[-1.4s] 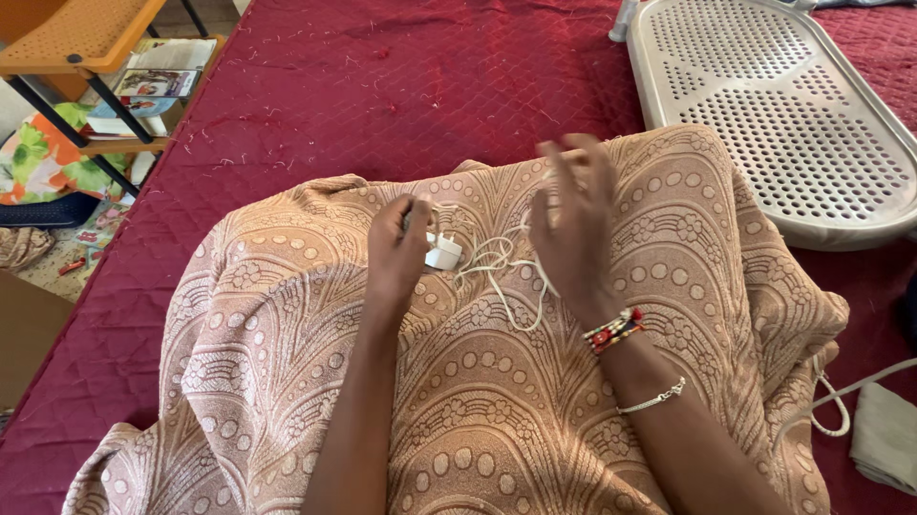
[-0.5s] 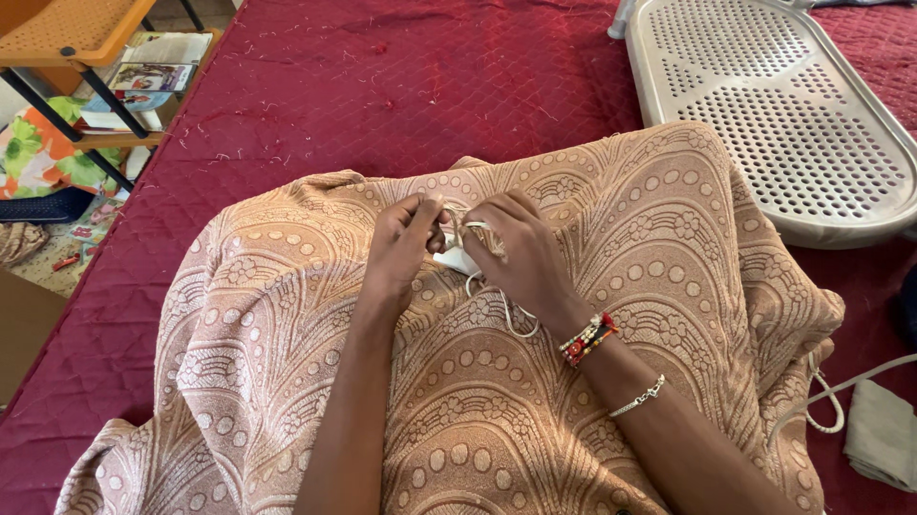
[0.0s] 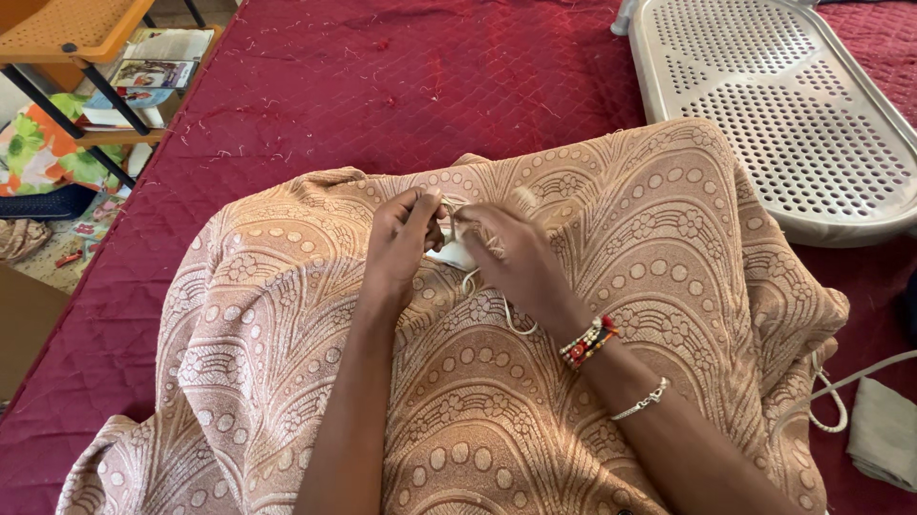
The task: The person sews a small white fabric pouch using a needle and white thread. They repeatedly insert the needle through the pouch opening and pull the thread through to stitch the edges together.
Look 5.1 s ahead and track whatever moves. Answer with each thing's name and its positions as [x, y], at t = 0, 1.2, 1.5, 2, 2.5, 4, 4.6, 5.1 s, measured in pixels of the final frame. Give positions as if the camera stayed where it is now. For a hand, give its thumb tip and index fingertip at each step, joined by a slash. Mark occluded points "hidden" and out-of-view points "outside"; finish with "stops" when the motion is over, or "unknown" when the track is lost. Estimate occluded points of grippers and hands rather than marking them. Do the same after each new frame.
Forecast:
white charger plug with cord: [454, 255] [472, 256] [475, 252] [475, 254] [474, 254] [478, 259] [477, 261] [461, 253]
left hand: [434, 197]/[441, 221] [449, 207]/[453, 199] [455, 226]/[458, 214] [447, 231]/[455, 224] [462, 232]/[457, 233] [452, 236]/[465, 230] [454, 238]/[463, 227] [444, 216]/[455, 217]
right hand: [460, 230]/[455, 211] [476, 220]/[468, 220] [482, 216]/[472, 213] [474, 222]/[469, 219] [478, 219]/[473, 222] [481, 218]/[478, 220] [481, 221]/[475, 217] [468, 229]/[464, 209]

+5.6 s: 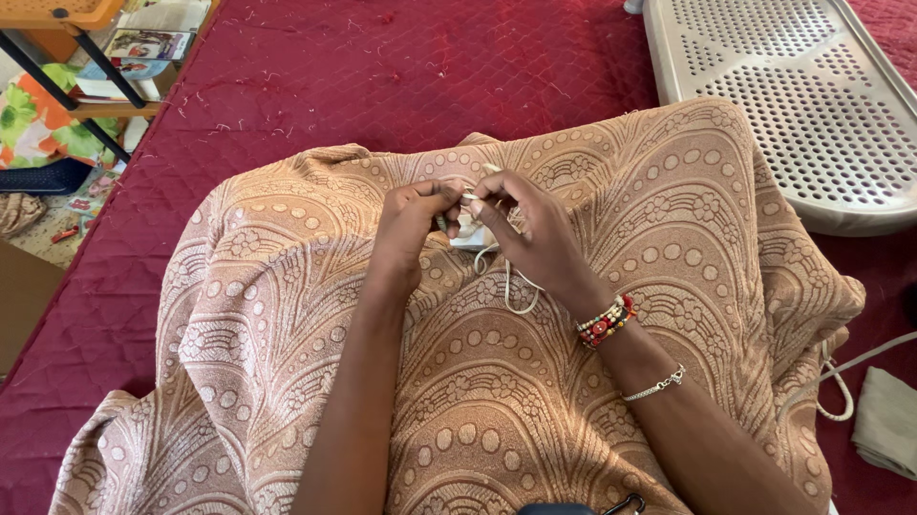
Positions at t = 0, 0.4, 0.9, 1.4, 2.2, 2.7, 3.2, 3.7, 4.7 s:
left hand: [457, 187]/[463, 206] [476, 191]/[481, 208] [487, 206]/[487, 207] [489, 196]/[489, 215] [486, 196]/[485, 221] [478, 192]/[481, 216] [465, 186]/[471, 210] [471, 190]/[477, 206] [448, 178]/[451, 206]
right hand: [470, 209]/[474, 203] [487, 194]/[485, 187] [489, 195]/[485, 186] [497, 189]/[487, 185] [497, 190]/[489, 184] [492, 195]/[484, 188] [479, 219]/[473, 210] [502, 186]/[490, 187] [540, 172]/[479, 165]

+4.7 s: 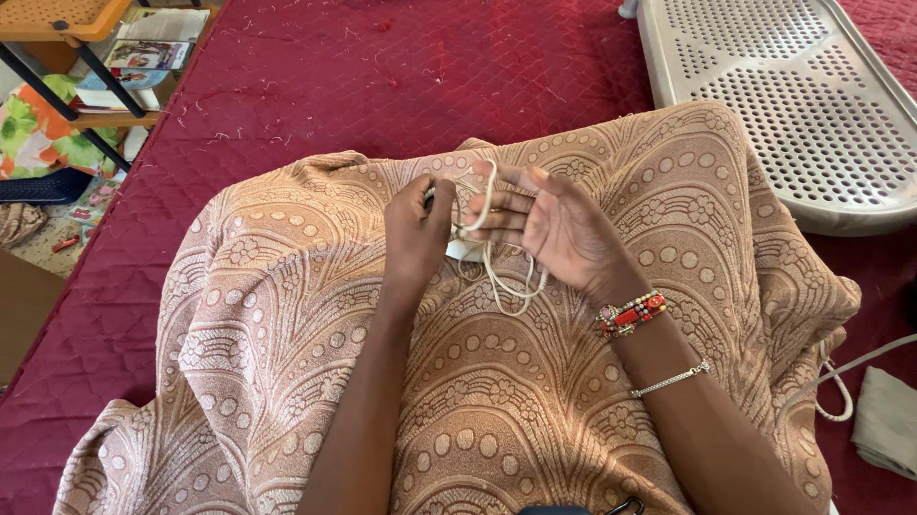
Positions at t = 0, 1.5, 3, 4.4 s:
left hand: [447, 182]/[450, 209] [451, 192]/[451, 215] [419, 175]/[425, 204] [430, 182]/[428, 211]
right hand: [538, 176]/[478, 169] [605, 146]/[563, 130] [480, 201]/[468, 223] [464, 227]/[465, 220]

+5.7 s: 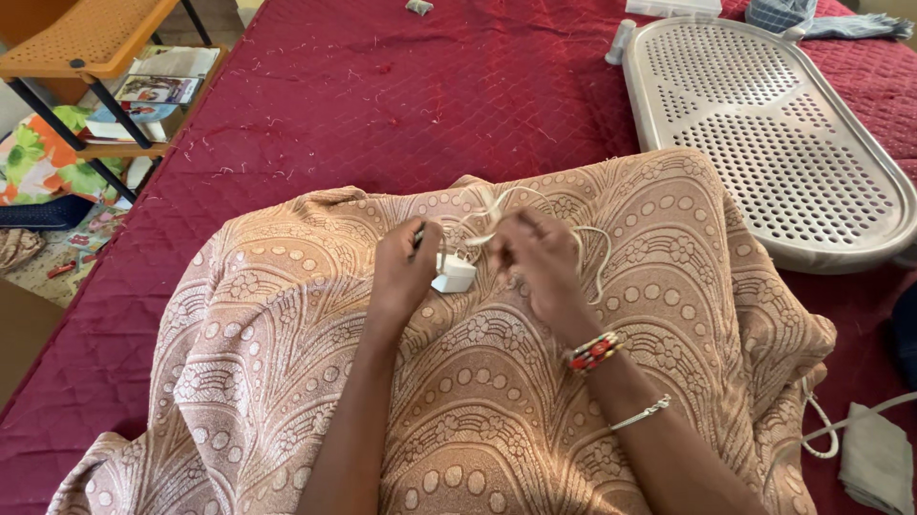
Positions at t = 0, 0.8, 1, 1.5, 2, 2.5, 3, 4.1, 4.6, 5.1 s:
white charger plug with cord: [454, 275] [447, 271] [448, 275] [449, 275] [459, 270] [458, 281] [454, 279] [474, 281] stops
left hand: [434, 227]/[437, 253] [418, 222]/[425, 241] [419, 225]/[425, 245] [422, 227]/[431, 246] [438, 222]/[443, 248] [454, 235]/[456, 256] [438, 230]/[447, 251] [455, 235]/[455, 222] [451, 248]/[458, 239] [458, 239]/[459, 240]
right hand: [503, 224]/[498, 234] [805, 153]/[781, 154] [871, 84]/[843, 87] [803, 39]/[798, 37] [449, 231]/[437, 218] [463, 240]/[461, 226] [453, 254]/[448, 246] [473, 244]/[465, 239] [470, 247]/[465, 247] [469, 245]/[466, 232]

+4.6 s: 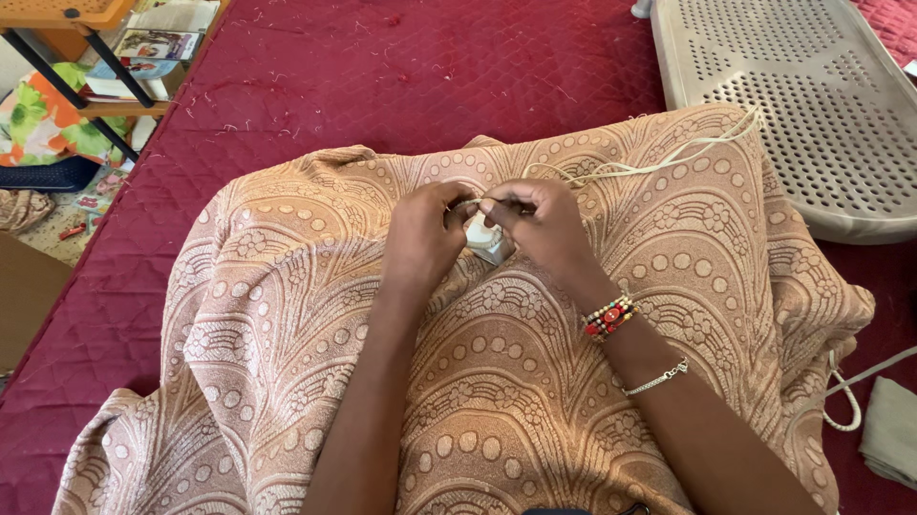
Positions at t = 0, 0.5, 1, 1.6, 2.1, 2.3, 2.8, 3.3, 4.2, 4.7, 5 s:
left hand: [464, 209]/[471, 199] [471, 199]/[472, 201] [460, 207]/[466, 211] [458, 194]/[470, 205] [458, 189]/[470, 203] [458, 188]/[469, 203] [453, 188]/[464, 203] [445, 189]/[457, 203] [498, 206]/[490, 208] [511, 213]/[495, 225] [509, 222]/[494, 234]
right hand: [484, 208]/[479, 207] [484, 204]/[480, 190] [483, 222]/[483, 219] [477, 219]/[483, 201] [476, 213]/[476, 190] [478, 207]/[478, 191] [473, 208]/[475, 206] [479, 199]/[471, 212] [525, 162]/[509, 191] [533, 159]/[519, 191] [529, 163]/[517, 193]

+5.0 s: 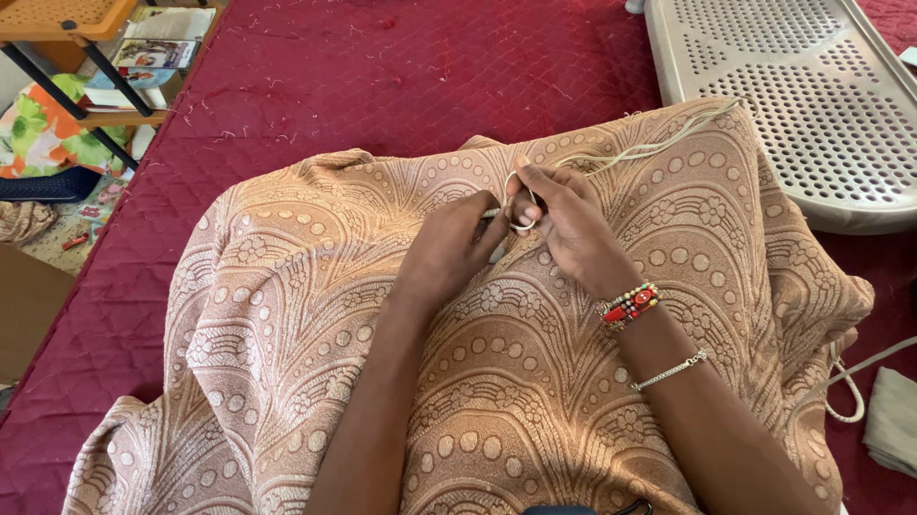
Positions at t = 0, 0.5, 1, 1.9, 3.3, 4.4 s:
white charger plug with cord: [502, 240] [503, 239] [489, 244] [484, 242] [459, 237] [454, 235]
left hand: [506, 221]/[491, 233] [502, 207]/[491, 216] [476, 191]/[473, 212] [465, 186]/[470, 210] [436, 185]/[438, 210] [422, 182]/[430, 203]
right hand: [525, 162]/[514, 192] [526, 162]/[509, 183] [517, 191]/[494, 189] [565, 156]/[540, 145] [618, 106]/[625, 80] [785, 84]/[787, 82]

